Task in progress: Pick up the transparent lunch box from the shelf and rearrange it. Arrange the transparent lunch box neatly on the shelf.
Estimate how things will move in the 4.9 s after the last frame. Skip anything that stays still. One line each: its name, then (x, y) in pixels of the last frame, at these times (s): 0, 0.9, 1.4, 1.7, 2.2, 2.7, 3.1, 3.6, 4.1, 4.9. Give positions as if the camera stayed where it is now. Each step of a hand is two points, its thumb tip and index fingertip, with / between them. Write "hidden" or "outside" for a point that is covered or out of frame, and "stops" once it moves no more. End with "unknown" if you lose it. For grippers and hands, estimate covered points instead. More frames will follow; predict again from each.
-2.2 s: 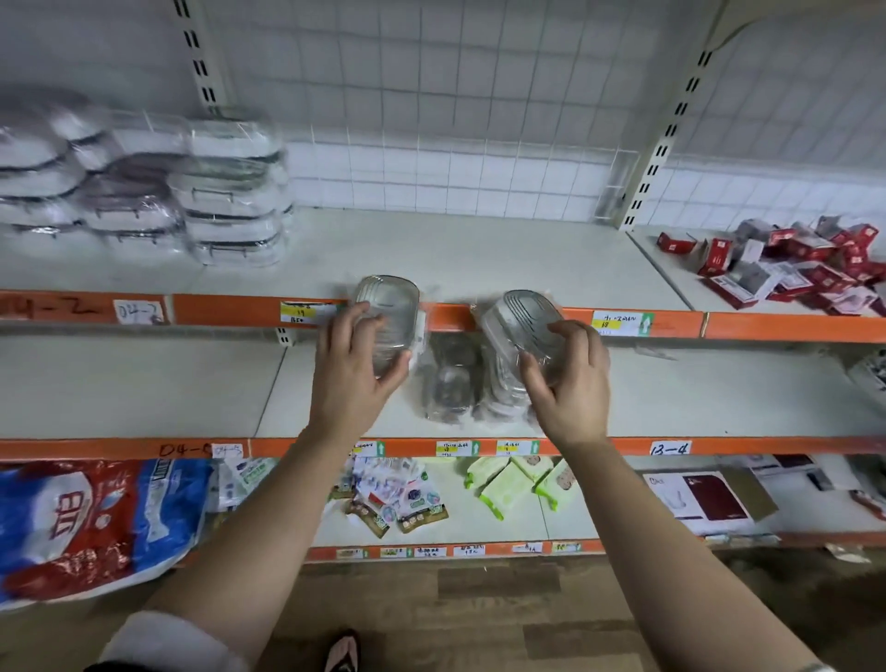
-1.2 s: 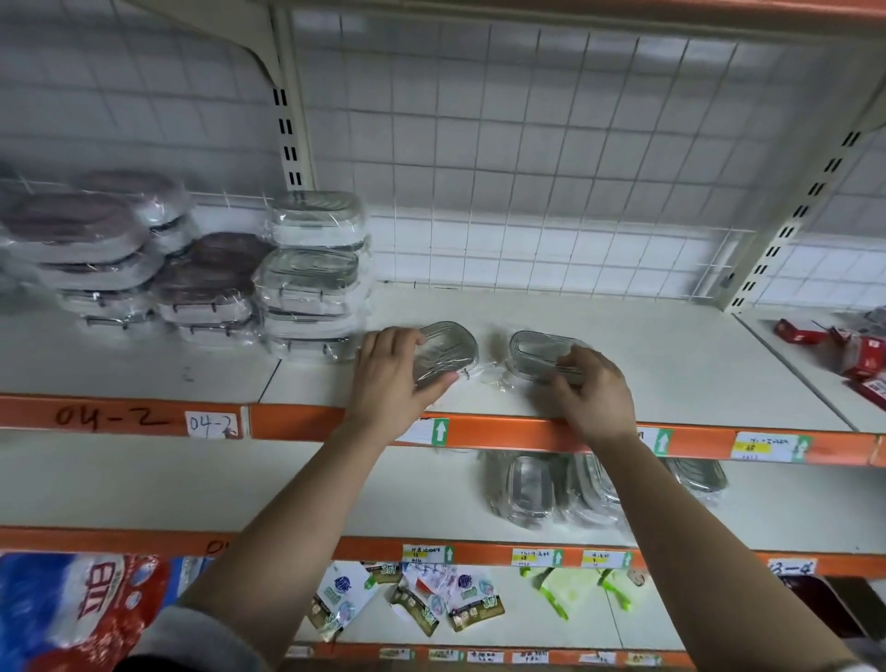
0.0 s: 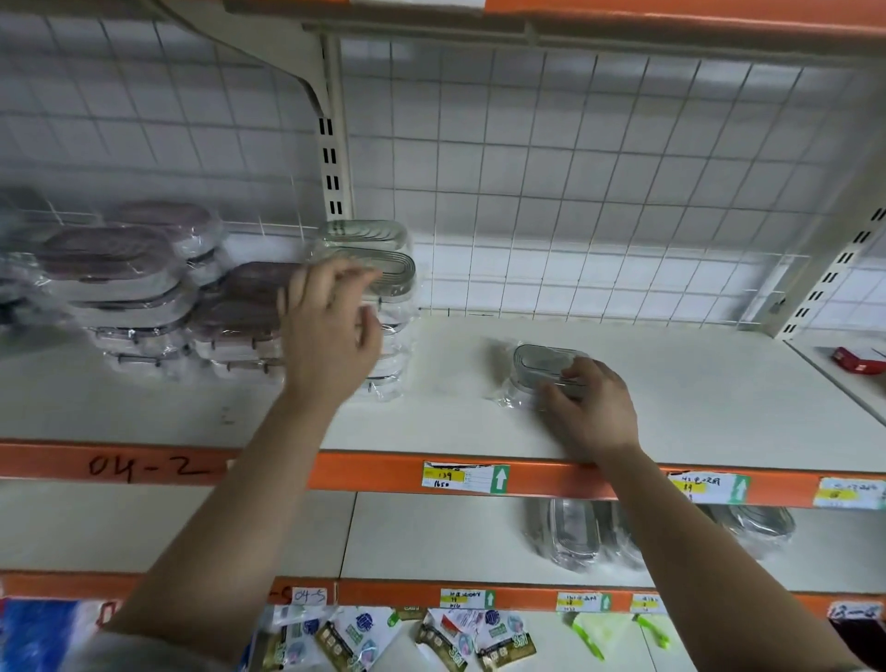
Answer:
clear lunch box with green lid: (545, 374) (453, 326) (460, 330) stops
lunch box with pale pink lid: (572, 531) (572, 531) (572, 531) (572, 531) (572, 531) (572, 531) (573, 535) (623, 619) (594, 586) (424, 414)
clear lunch box with green lid: (660, 522) (660, 522) (660, 522) (660, 522) (660, 522) (660, 522) (682, 530) (787, 628) (798, 604) (560, 412)
left hand: (369, 308)/(370, 275) (431, 401)/(423, 409) (464, 416)/(458, 421) (611, 540)/(597, 538) (626, 600)/(616, 561) (602, 547)/(576, 505) (593, 570)/(569, 532) outside/(613, 599) (649, 654)/(589, 562) (405, 436)/(423, 405)
right hand: (548, 386)/(563, 380) (468, 352)/(463, 327) (584, 401)/(580, 376) (717, 503)/(707, 483) (690, 599)/(693, 565) (642, 534)/(658, 508) (662, 553)/(676, 529) (762, 666)/(776, 627) (793, 657)/(796, 599) (588, 442)/(577, 417)

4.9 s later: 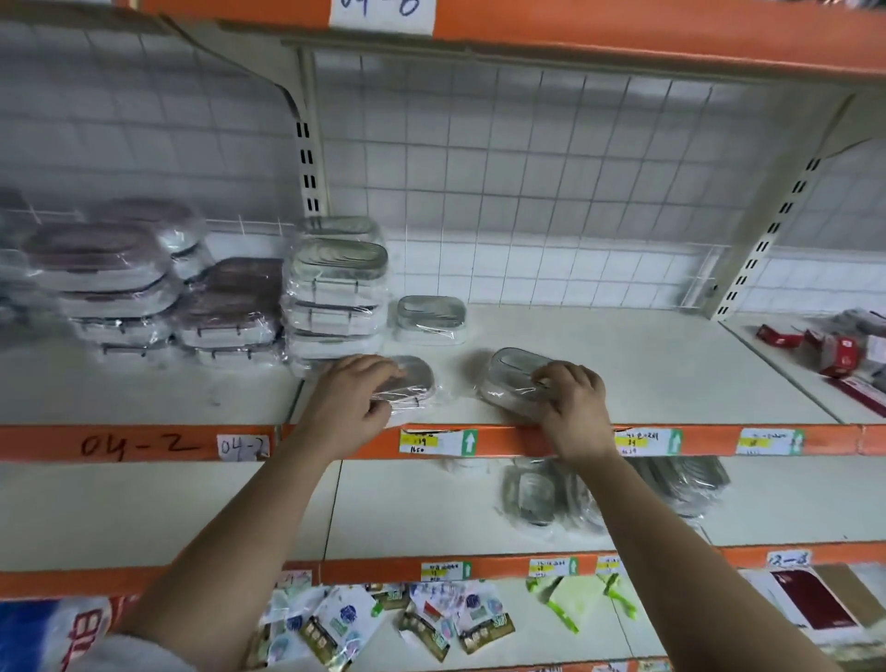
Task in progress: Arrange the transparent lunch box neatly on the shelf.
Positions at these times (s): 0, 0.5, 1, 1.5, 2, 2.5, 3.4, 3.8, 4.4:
lunch box with pale pink lid: (400, 385) (387, 386) (369, 391) (364, 403) (282, 411) (27, 414) outside outside outside
clear lunch box with green lid: (521, 381) (491, 365) (443, 351) (433, 346) stops
left hand: (383, 402)/(399, 378) (399, 406)/(386, 380) (367, 406)/(359, 379) (370, 416)/(349, 366) (296, 430)/(274, 379) (56, 429)/(61, 375) outside outside outside/(23, 192)
right hand: (545, 405)/(536, 384) (491, 386)/(504, 367) (458, 362)/(452, 347) (461, 360)/(453, 350) (415, 370)/(408, 367) (245, 392)/(235, 382) (117, 379)/(121, 363) (97, 384)/(116, 392) (94, 379)/(113, 389)

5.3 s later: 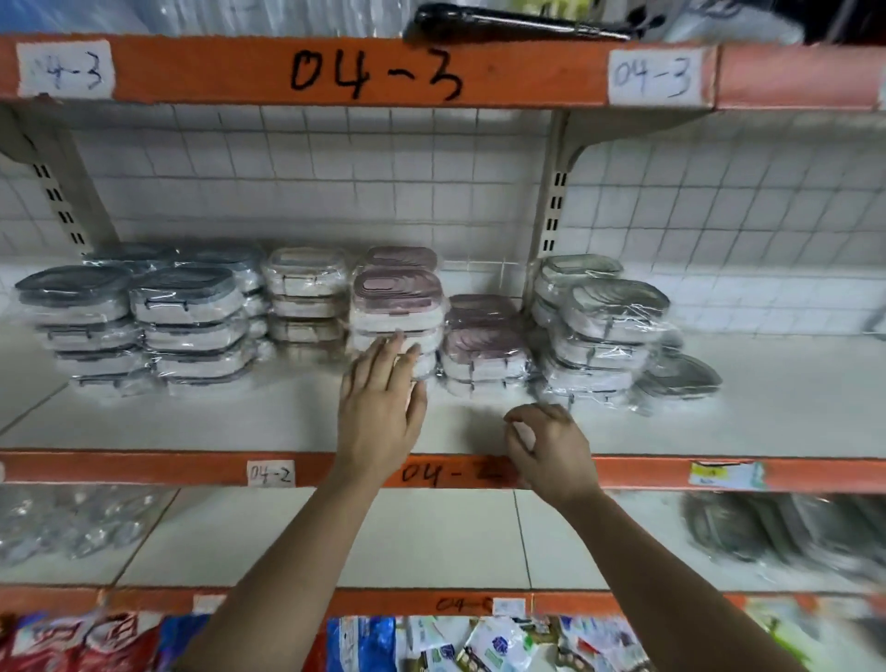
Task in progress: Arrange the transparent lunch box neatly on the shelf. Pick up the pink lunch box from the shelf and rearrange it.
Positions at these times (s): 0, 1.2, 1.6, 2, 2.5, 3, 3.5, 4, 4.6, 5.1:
clear lunch box with green lid: (741, 533) (741, 533) (741, 533) (738, 537) (788, 568) outside (878, 484) (811, 427) (711, 308) (667, 325)
clear lunch box with green lid: hidden (855, 528) (855, 528) (832, 524) outside outside outside (883, 419) (818, 392) (799, 388)
left hand: (419, 381)/(412, 353) (852, 586)/(816, 563) (787, 573)/(756, 534) (764, 568)/(738, 550) (812, 609)/(789, 592) outside outside/(870, 490) (857, 452)/(795, 410) (735, 324)/(703, 280) (671, 331)/(665, 319)
right hand: (514, 431)/(510, 422) outside (850, 560)/(847, 531) (810, 542)/(831, 538) outside outside outside outside (822, 401)/(844, 398) (808, 397)/(813, 379)

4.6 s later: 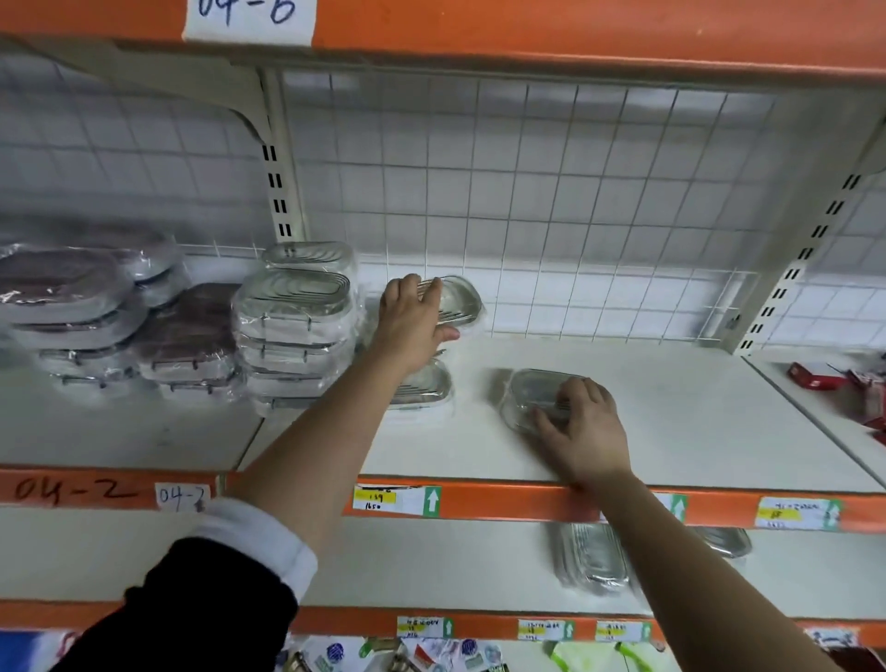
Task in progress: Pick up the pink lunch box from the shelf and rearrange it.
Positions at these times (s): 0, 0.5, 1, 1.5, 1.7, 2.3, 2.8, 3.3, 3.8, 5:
clear lunch box with green lid: (443, 305) (420, 323) stops
clear lunch box with green lid: (541, 402) (536, 396) (532, 395) (446, 368) (401, 366) stops
clear lunch box with green lid: (473, 504) (473, 504) (473, 504) (473, 504) (473, 504) (473, 504) (473, 504) (473, 504) (473, 504) (414, 522)
clear lunch box with green lid: (478, 492) (478, 492) (478, 492) (478, 492) (478, 492) (478, 492) (478, 492) (478, 492) (478, 492) (477, 530)
left hand: (457, 324)/(434, 273) (415, 329)/(419, 316) (426, 392)/(427, 381) (403, 407)/(400, 419) (404, 407)/(400, 422) (406, 412)/(403, 422) (538, 527)/(530, 511) (562, 619)/(547, 597) (490, 503)/(472, 473) (424, 554)/(403, 520)
right hand: (535, 412)/(561, 409) (530, 407)/(548, 386) (519, 411)/(546, 385) (440, 389)/(473, 366) (419, 373)/(432, 367) (467, 385)/(465, 366) (653, 517)/(644, 498) (636, 604)/(631, 576) (532, 533)/(529, 513) (468, 544)/(482, 528)

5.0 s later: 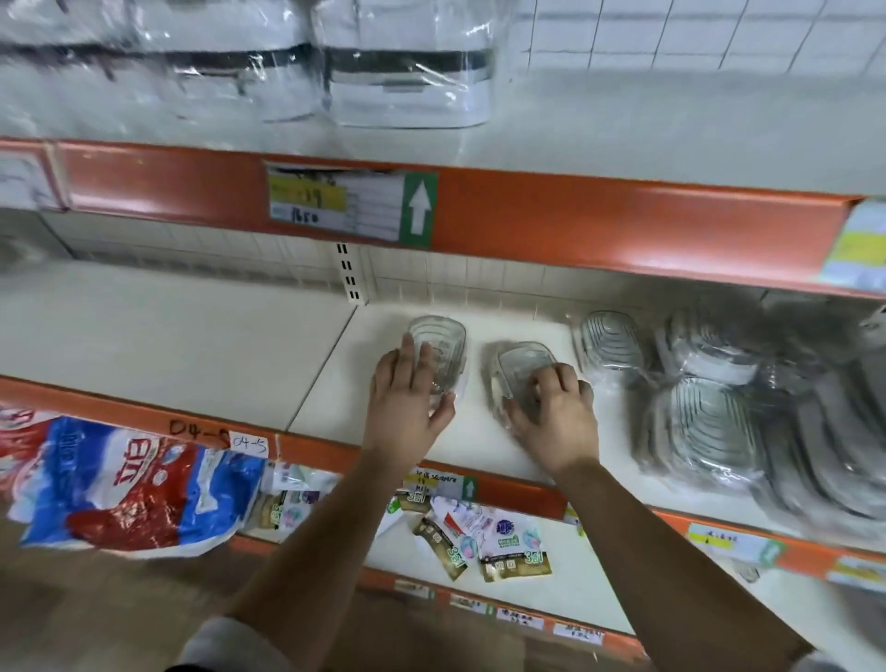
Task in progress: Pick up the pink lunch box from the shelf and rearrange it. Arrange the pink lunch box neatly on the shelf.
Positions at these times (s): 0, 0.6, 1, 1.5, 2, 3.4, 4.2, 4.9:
clear lunch box with green lid: (435, 355) (436, 553) hidden (546, 15) outside outside outside outside
clear lunch box with green lid: (523, 380) (741, 584) hidden outside (775, 48) (647, 80) outside outside
left hand: (446, 400)/(422, 355) (457, 634)/(401, 473) (558, 575)/(419, 277) (499, 141)/(486, 56) outside outside (299, 55)/(304, 95) (303, 57)/(317, 90)
right hand: (509, 399)/(533, 384) (658, 629)/(710, 581) unknown

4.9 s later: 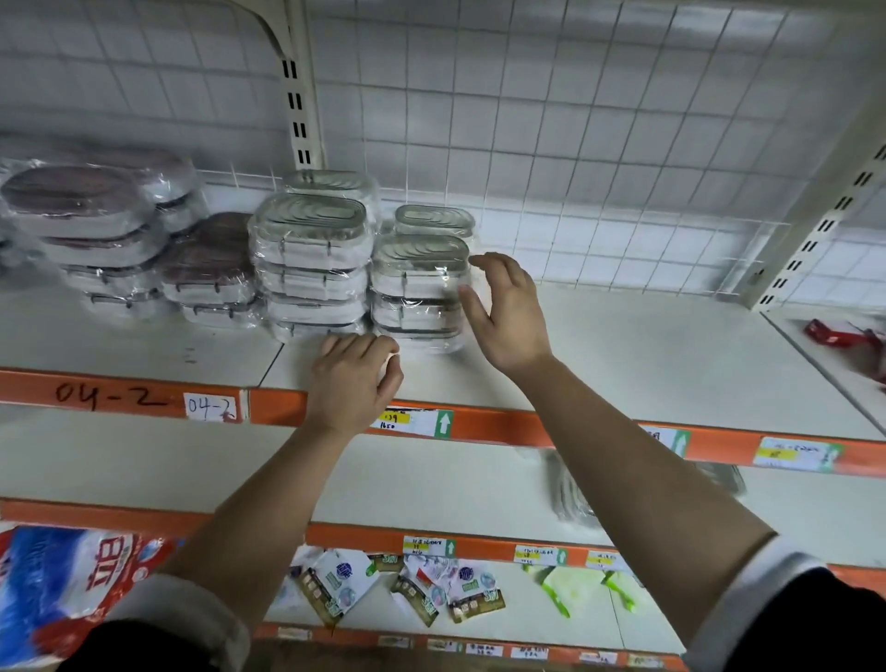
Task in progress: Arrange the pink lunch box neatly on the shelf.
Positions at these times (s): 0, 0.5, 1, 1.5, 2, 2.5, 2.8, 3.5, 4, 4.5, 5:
clear lunch box with green lid: (573, 492) (573, 492) (573, 492) (573, 492) (594, 481) (615, 526) (650, 576) (519, 397) (488, 370) (509, 325) (464, 183)
large clear lunch box with green lid: (723, 478) (723, 478) (723, 478) (723, 478) (714, 471) (774, 541) (857, 599) (698, 428) (604, 364) (582, 339) (536, 323)
left hand: (390, 357)/(389, 359) (592, 455)/(580, 437) (694, 599)/(660, 565) (636, 529)/(611, 484) (617, 513)/(594, 491) (643, 564)/(618, 530) (688, 633)/(650, 581) (542, 452)/(510, 401) (512, 398)/(483, 362) (526, 340)/(495, 303) (485, 198)/(458, 170)
right hand: (466, 287)/(471, 265) (700, 425)/(694, 407) (786, 586)/(783, 556) (722, 535)/(731, 500) (685, 487)/(706, 476) (741, 560)/(768, 557) (813, 623)/(846, 617) (688, 453)/(710, 433) (627, 394)/(616, 372) (580, 356)/(593, 352) (551, 341)/(554, 337)

